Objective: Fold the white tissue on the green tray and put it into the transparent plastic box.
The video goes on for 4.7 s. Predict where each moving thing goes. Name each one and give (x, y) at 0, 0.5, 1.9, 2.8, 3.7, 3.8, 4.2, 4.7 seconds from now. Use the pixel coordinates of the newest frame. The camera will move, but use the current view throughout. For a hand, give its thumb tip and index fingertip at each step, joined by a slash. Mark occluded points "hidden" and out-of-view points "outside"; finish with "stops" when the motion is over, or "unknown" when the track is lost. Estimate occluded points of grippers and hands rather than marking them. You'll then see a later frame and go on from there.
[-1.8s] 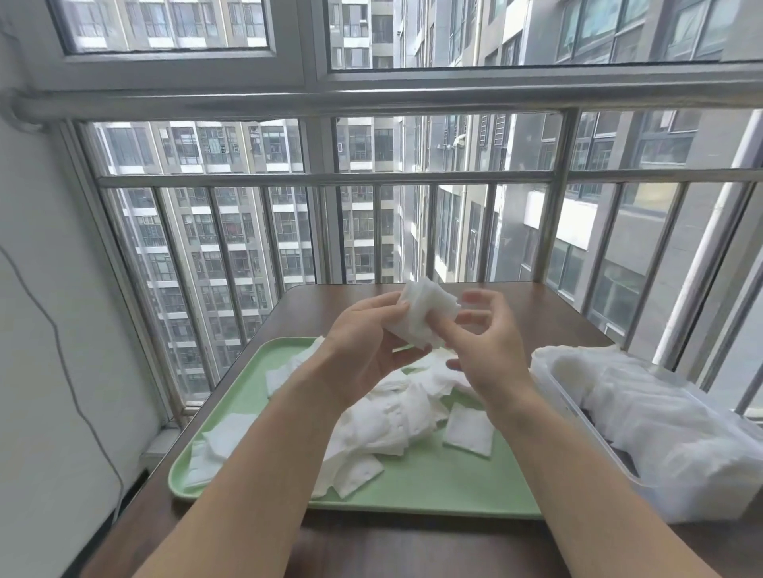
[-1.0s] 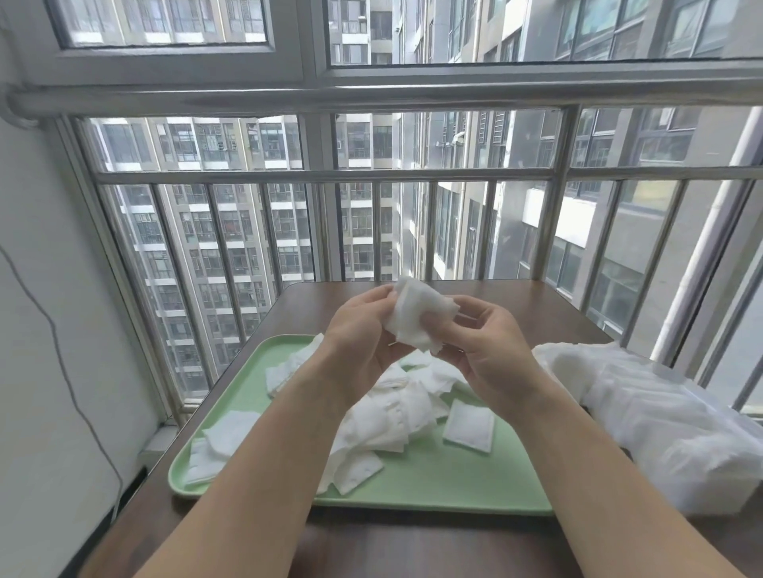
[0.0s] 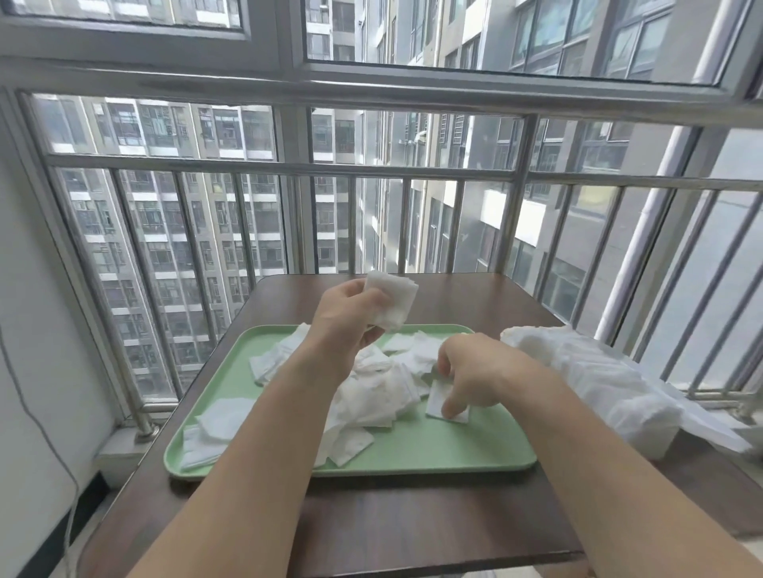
stack of white tissues: (390, 299) (406, 307) (397, 306) (425, 316) (415, 315) stops
square white tissue: (446, 402) (439, 338) hidden hidden hidden hidden hidden hidden
small clump of white tissues: hidden (466, 361) (466, 361) (466, 361) (466, 361) (464, 358) (464, 363) (472, 393)
left hand: (382, 303)/(393, 288) (401, 314)/(402, 299) (398, 308)/(394, 295) (426, 324)/(427, 311) (417, 316)/(414, 307) (419, 314)/(415, 307) (412, 308)/(413, 301) (414, 310)/(413, 303)
right hand: (445, 415)/(447, 380) (436, 332)/(430, 331) (447, 338)/(441, 339) (435, 303)/(434, 303) (457, 319)/(454, 314) (460, 349)/(459, 328) (452, 369)/(435, 336) (463, 393)/(451, 349)

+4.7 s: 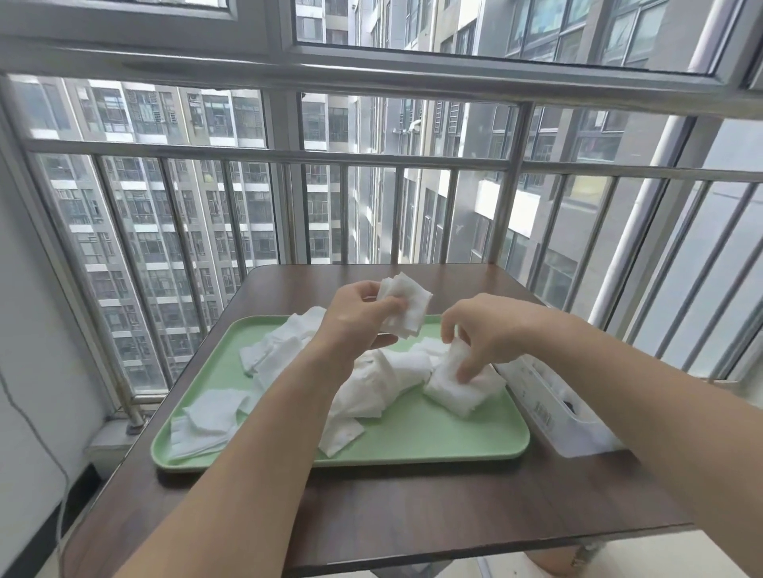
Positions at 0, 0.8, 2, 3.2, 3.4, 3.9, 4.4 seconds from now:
left hand: (404, 301)/(404, 294) (405, 304)/(405, 296) (411, 300)/(405, 295) (408, 296)/(419, 293) (401, 295)/(422, 290) (408, 296)/(410, 300) (415, 305)/(417, 306)
right hand: (453, 384)/(443, 339) (471, 400)/(439, 367) (438, 310)/(437, 304) (424, 292)/(432, 284) (419, 297)/(429, 289) (460, 366)/(448, 355) (477, 389)/(481, 382)

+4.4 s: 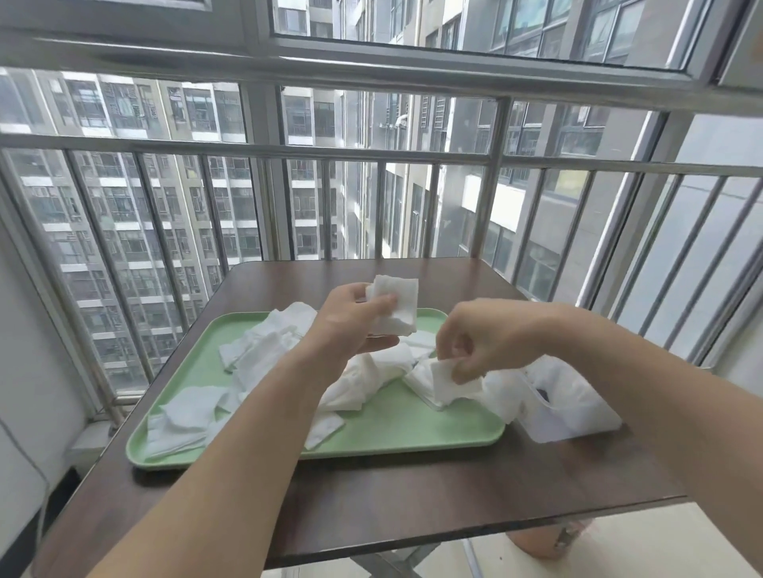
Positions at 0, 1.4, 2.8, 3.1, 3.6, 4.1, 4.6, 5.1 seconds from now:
stack of white tissues: (393, 305) (410, 310) (400, 303) (399, 308) (424, 318) (438, 312) (492, 332) (531, 299)
small clump of white tissues: (447, 381) (450, 382) (444, 373) (442, 339) hidden hidden hidden hidden
left hand: (394, 298)/(396, 299) (411, 304)/(414, 299) (403, 297)/(405, 292) (403, 304)/(404, 300) (422, 327)/(432, 315) (452, 309)/(451, 304) (488, 352)/(461, 309) (515, 338)/(497, 324)
right hand: (454, 379)/(457, 372) (499, 405)/(447, 357) (450, 388)/(437, 344) (439, 333)/(440, 330) (425, 312)/(430, 306) (431, 302)/(441, 264) (467, 329)/(463, 299) (529, 297)/(523, 285)

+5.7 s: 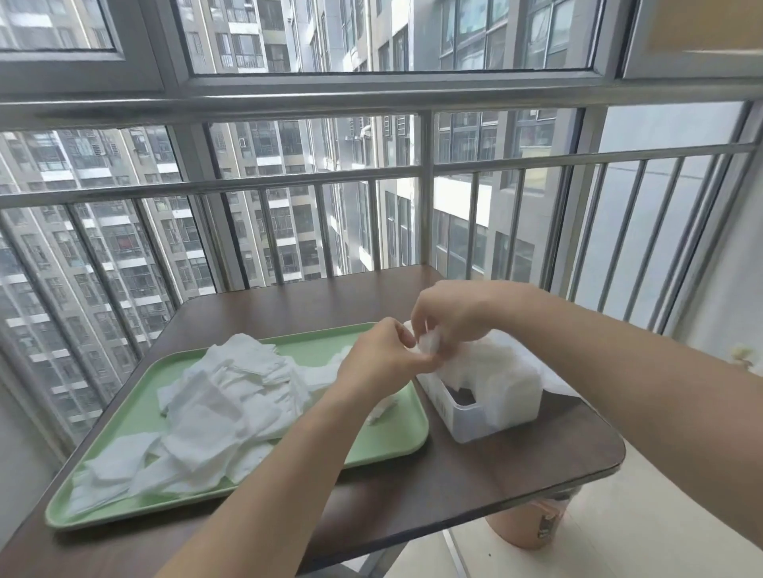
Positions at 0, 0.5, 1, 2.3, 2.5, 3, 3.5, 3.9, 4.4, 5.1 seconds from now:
folded white tissue bundle: (381, 408) (381, 408) (375, 400) (263, 330) (269, 338) (272, 337) (264, 344) (260, 349) (270, 350) (269, 348)
loose white tissue: (205, 420) (205, 420) (205, 420) (205, 420) (203, 419) (215, 376) hidden hidden hidden hidden
left hand: (449, 359)/(412, 345) (442, 360)/(409, 348) (377, 388)/(375, 364) (209, 387)/(214, 359) (214, 397)/(222, 368) (222, 347)/(222, 339) (246, 327)/(240, 318) (256, 331)/(238, 318) (241, 333)/(226, 330) (242, 336)/(241, 326)
right hand: (441, 354)/(416, 339) (449, 351)/(438, 326) (404, 324)/(415, 300) (257, 330)/(265, 325) (266, 336)/(273, 338) (269, 334)/(266, 336) (265, 341)/(267, 337) (279, 314)/(267, 329) (278, 321)/(278, 328) (289, 321)/(292, 335)

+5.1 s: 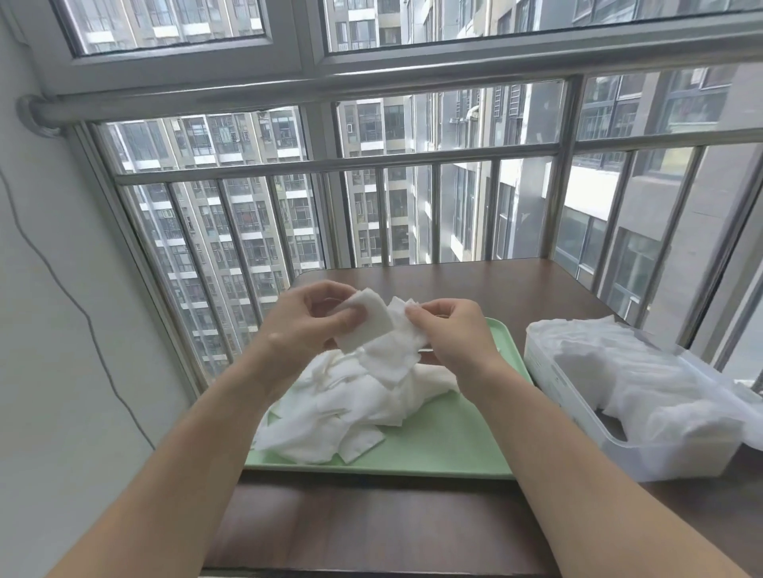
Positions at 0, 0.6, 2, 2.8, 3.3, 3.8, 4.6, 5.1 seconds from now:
folded white tissue bundle: (384, 331) (402, 314) (392, 316) (384, 323) (390, 331) (383, 333) (383, 332) (454, 298)
left hand: (365, 316)/(364, 306) (393, 313)/(388, 305) (386, 316)/(376, 303) (390, 329)/(383, 290) (398, 341)/(395, 303) (385, 329)/(380, 292) (385, 326)/(371, 320) (469, 294)/(431, 277)
right hand: (407, 306)/(408, 321) (436, 285)/(429, 297) (409, 287)/(407, 299) (395, 301)/(395, 309) (403, 307)/(396, 308) (392, 306)/(388, 307) (398, 304)/(404, 295) (458, 293)/(462, 253)

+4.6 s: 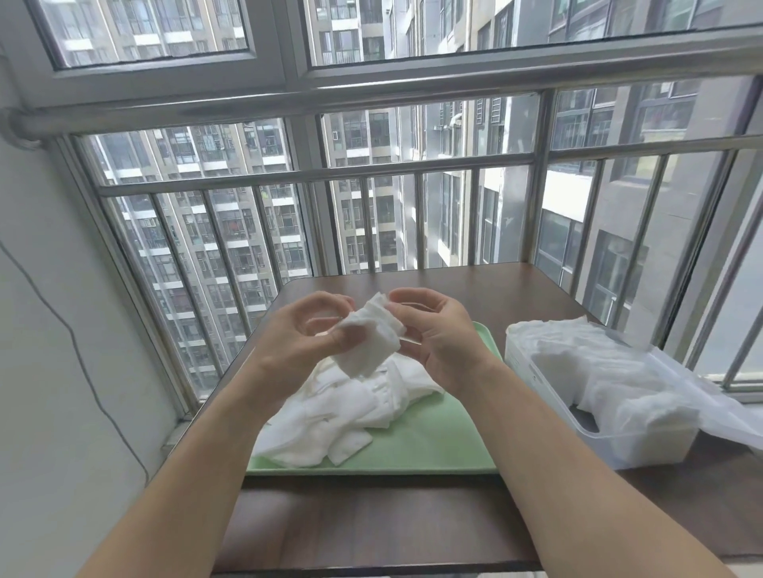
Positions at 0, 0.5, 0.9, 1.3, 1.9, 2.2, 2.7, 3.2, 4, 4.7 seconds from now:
folded white tissue bundle: (368, 337) (433, 303) (578, 315) (578, 335) (557, 378) (559, 378) hidden hidden hidden hidden
folded white tissue: hidden hidden hidden hidden hidden hidden hidden (423, 377) (390, 309) (411, 318)
square white tissue: hidden hidden hidden hidden hidden hidden (443, 365) (451, 357) (441, 312) hidden
left hand: (370, 331)/(357, 325) (446, 299)/(412, 284) (551, 324)/(531, 302) (574, 379)/(543, 337) (577, 399)/(551, 336) (525, 350)/(518, 330) (379, 327)/(382, 325) (428, 380)/(433, 345) (393, 309)/(395, 299) (412, 321)/(408, 310)
right hand: (383, 309)/(389, 301) (436, 298)/(440, 261) (581, 307)/(558, 274) (590, 335)/(577, 314) (555, 385)/(535, 363) (553, 353)/(542, 343) (451, 341)/(445, 353) (456, 353)/(452, 335) (440, 324)/(442, 305) (438, 294)/(416, 299)

